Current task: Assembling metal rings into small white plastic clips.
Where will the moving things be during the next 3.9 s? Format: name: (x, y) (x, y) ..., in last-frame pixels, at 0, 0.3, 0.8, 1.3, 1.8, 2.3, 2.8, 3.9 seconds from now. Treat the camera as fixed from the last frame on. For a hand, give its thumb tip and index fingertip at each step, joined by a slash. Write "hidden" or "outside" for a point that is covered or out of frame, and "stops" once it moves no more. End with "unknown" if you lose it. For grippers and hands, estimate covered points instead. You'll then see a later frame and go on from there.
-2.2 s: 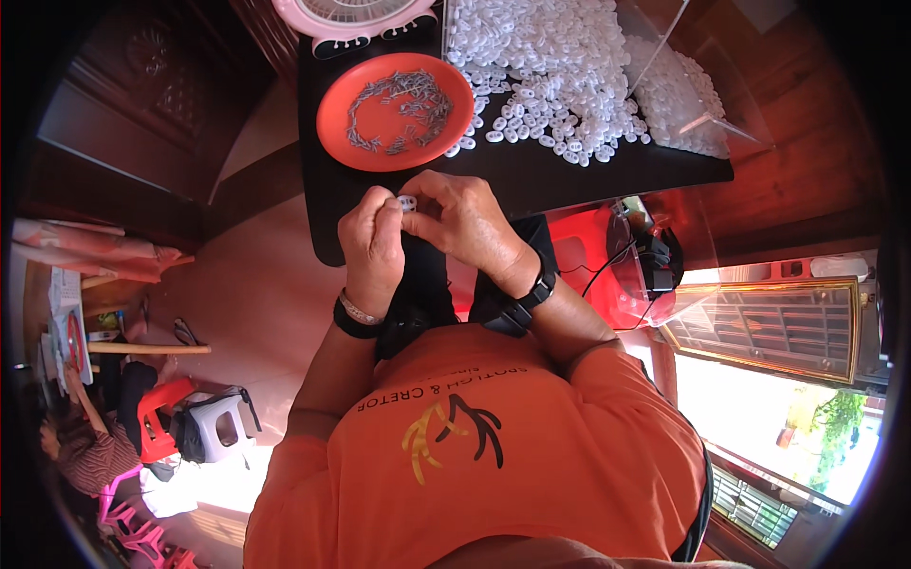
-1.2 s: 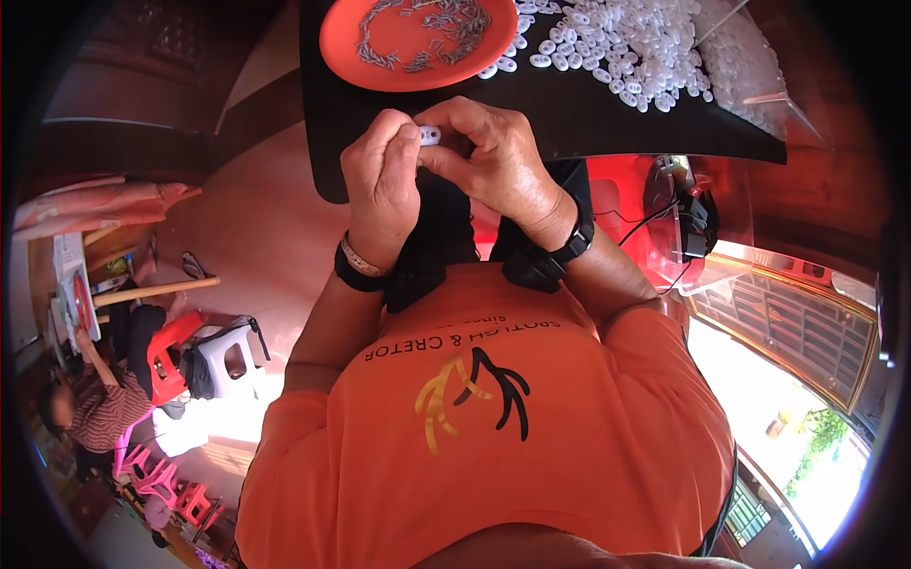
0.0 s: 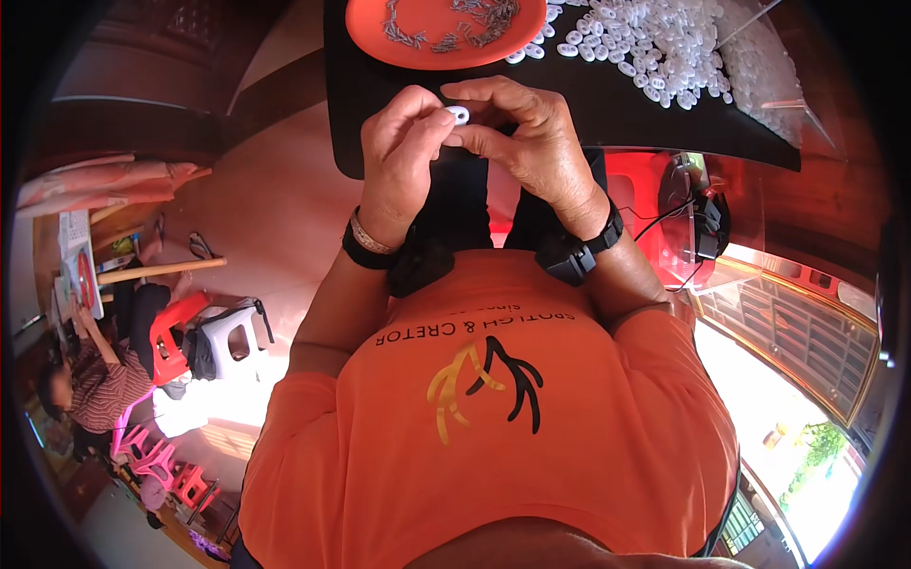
left hand: (446, 108)/(445, 126) (434, 108)/(445, 118) (434, 108)/(439, 128) (431, 109)/(437, 125) (458, 117)/(451, 134) (464, 122)/(456, 137) (419, 82)/(421, 51) (395, 112)/(410, 83)
right hand: (454, 135)/(450, 103) (459, 129)/(457, 105) (740, 220)/(743, 214) (720, 241)/(723, 237) (582, 75)/(578, 63) (596, 48)/(584, 41) outside (550, 1)/outside

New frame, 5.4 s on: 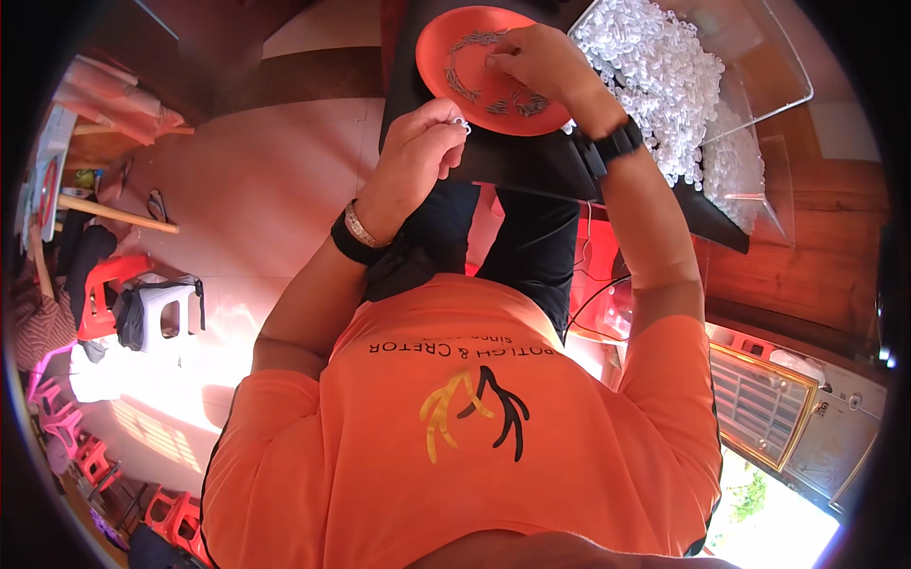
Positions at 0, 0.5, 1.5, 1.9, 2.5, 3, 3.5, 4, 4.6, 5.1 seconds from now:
small white plastic clip: (463, 127) (456, 122) (512, 161) (508, 166) (493, 158) (491, 166) (516, 176) (506, 178) (509, 182) (504, 185)
small metal pin: hidden hidden (521, 159) (514, 162) (501, 152) (498, 160) (525, 170) (513, 174) hidden hidden
white oval two-hole plastic piece: hidden hidden hidden hidden hidden (584, 121) (555, 152) (523, 168) (512, 170) (509, 174)
left hand: (458, 128)/(457, 144) (457, 128)/(455, 143) (516, 160)/(507, 178) (512, 167)/(501, 184) (495, 159)/(487, 177) (491, 167)/(484, 184) (516, 173)/(509, 191) (505, 181)/(495, 197) (507, 178)/(499, 197) (502, 167)/(511, 187)
right hand: (492, 60)/(497, 53) (478, 69)/(487, 62) (535, 147)/(521, 152) (524, 154)/(515, 158) (568, 139)/(558, 132) (584, 125)/(591, 117) (570, 152)/(554, 133) (535, 167)/(521, 151) (522, 179)/(512, 157) (500, 201)/(510, 163)

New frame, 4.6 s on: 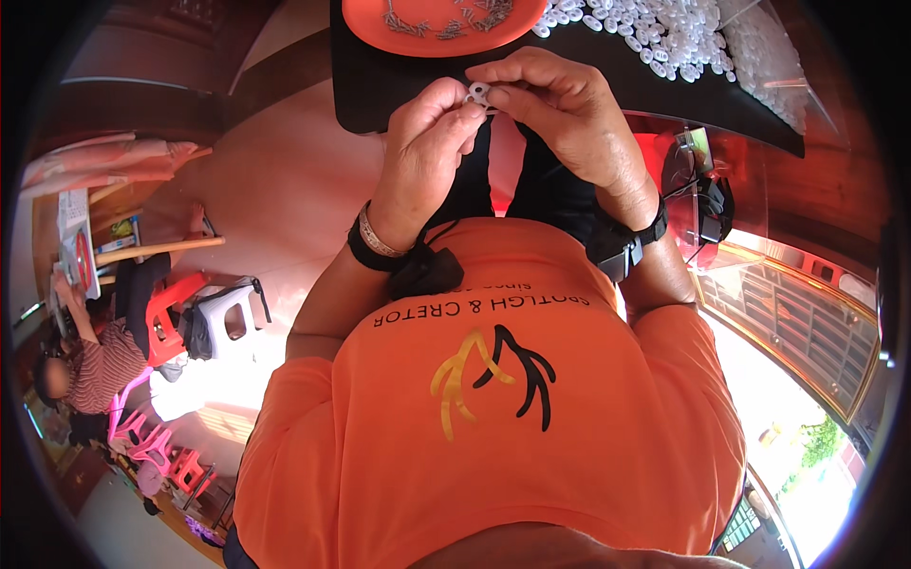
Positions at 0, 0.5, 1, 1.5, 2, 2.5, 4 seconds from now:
small white plastic clip: (481, 108) (477, 113) (474, 120) (467, 121) hidden hidden hidden
white oval two-hole plastic piece: (480, 94) (479, 98) (475, 110) (468, 116) hidden hidden hidden
small white plastic clip: hidden hidden hidden hidden hidden (594, 15) (509, 91)
left hand: (476, 104)/(477, 127) (465, 93)/(488, 112) (452, 102)/(479, 118) (445, 107)/(469, 123) (443, 102)/(471, 122) (452, 110)/(476, 129) (506, 96)/(497, 113)
right hand: (493, 100)/(475, 79) (478, 131)/(476, 86) (465, 131)/(467, 95) (463, 128)/(461, 102) unknown

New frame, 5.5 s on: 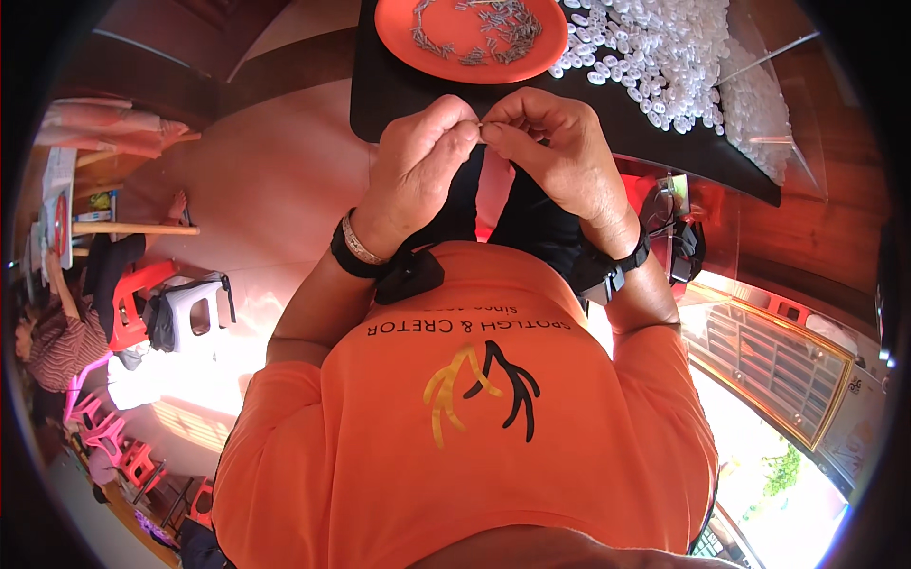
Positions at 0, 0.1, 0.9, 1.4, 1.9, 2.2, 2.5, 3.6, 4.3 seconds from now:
small white plastic clip: (480, 131) (476, 127) (468, 127) (460, 121) (441, 82) (433, 73) stops
left hand: (474, 127)/(466, 139) (464, 119)/(476, 139) (464, 129)/(465, 146) (461, 125)/(462, 144) (436, 85)/(442, 105) (430, 76)/(439, 96) stops
right hand: (489, 137)/(491, 133) (484, 133)/(486, 132) (483, 140)/(480, 128) (502, 87)/(496, 76) (503, 31)/(497, 24) (501, 29)/(501, 23) (506, 33)/(501, 25) (503, 35)/(502, 24) (490, 26)/(482, 18)

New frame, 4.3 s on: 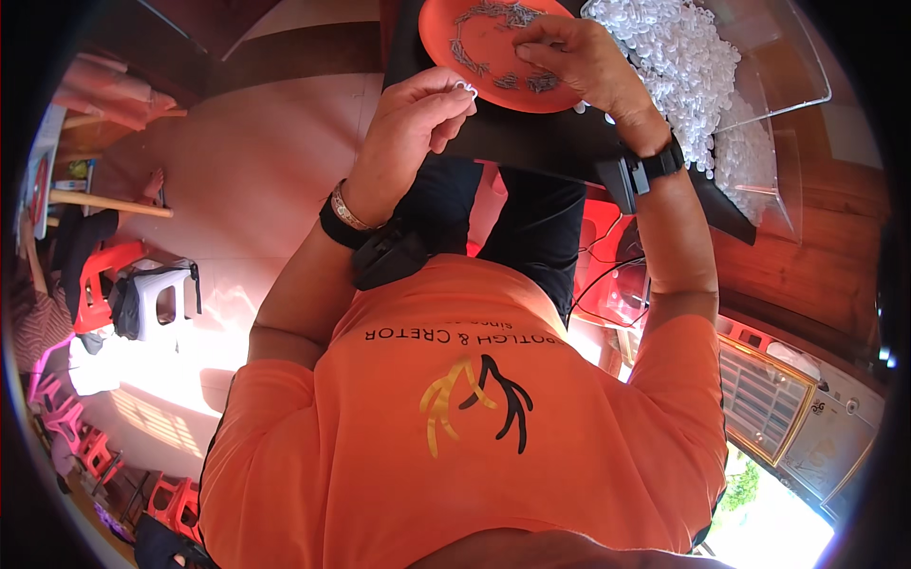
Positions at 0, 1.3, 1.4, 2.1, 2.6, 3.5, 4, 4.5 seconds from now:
small white plastic clip: (467, 88) (508, 132) (509, 133) (489, 128) (499, 134) (518, 145) (510, 149) (508, 154)
small metal pin: hidden (511, 127) (511, 128) (497, 120) (507, 126) (526, 136) (517, 141) (516, 146)
white oval two-hole plastic piece: hidden hidden hidden hidden (603, 102) (538, 131) (530, 130) (525, 137)
left hand: (465, 87)/(470, 112) (509, 133)/(500, 154) (509, 136)/(497, 157) (488, 127)/(479, 154) unknown
right hand: (524, 52)/(516, 41) (520, 120)/(515, 126) (519, 123)/(515, 128) (622, 110)/(621, 98) (608, 109)/(607, 98) (555, 128)/(542, 118) (542, 131)/(533, 121) (538, 139)/(527, 125)

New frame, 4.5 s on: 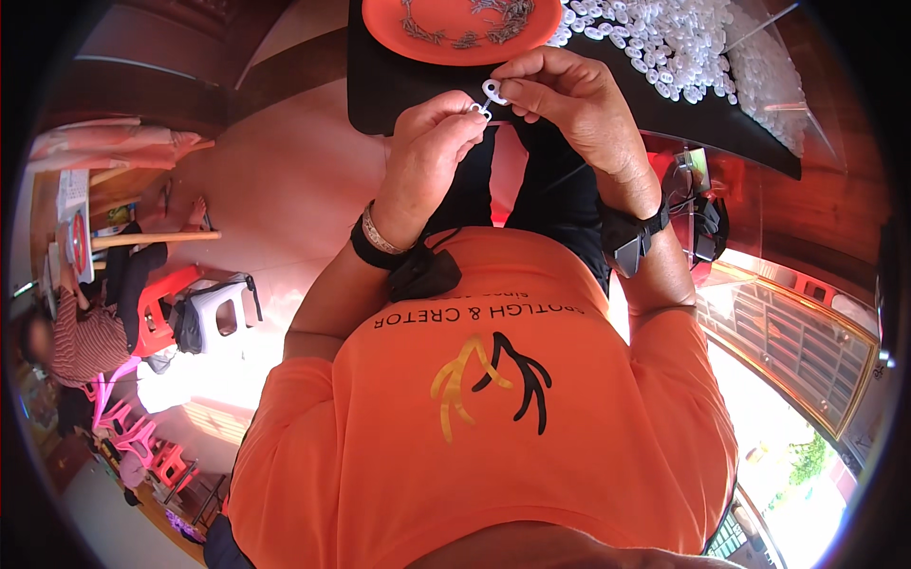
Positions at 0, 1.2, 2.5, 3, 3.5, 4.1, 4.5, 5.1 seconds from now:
white oval two-hole plastic piece: (495, 91) (483, 95) (487, 110) (490, 115) hidden hidden hidden hidden
small white plastic clip: hidden hidden hidden hidden hidden hidden (521, 54) (463, 80)
left hand: (478, 111)/(470, 142) (474, 103)/(484, 130) (466, 98)/(484, 124) (468, 95)/(488, 125) (450, 65)/(471, 88) (460, 70)/(478, 95) (488, 76)/(496, 88) (451, 67)/(466, 86)
right hand: (509, 89)/(495, 78) (492, 123)/(485, 85) (475, 129)/(476, 106) (492, 125)/(496, 106) unknown

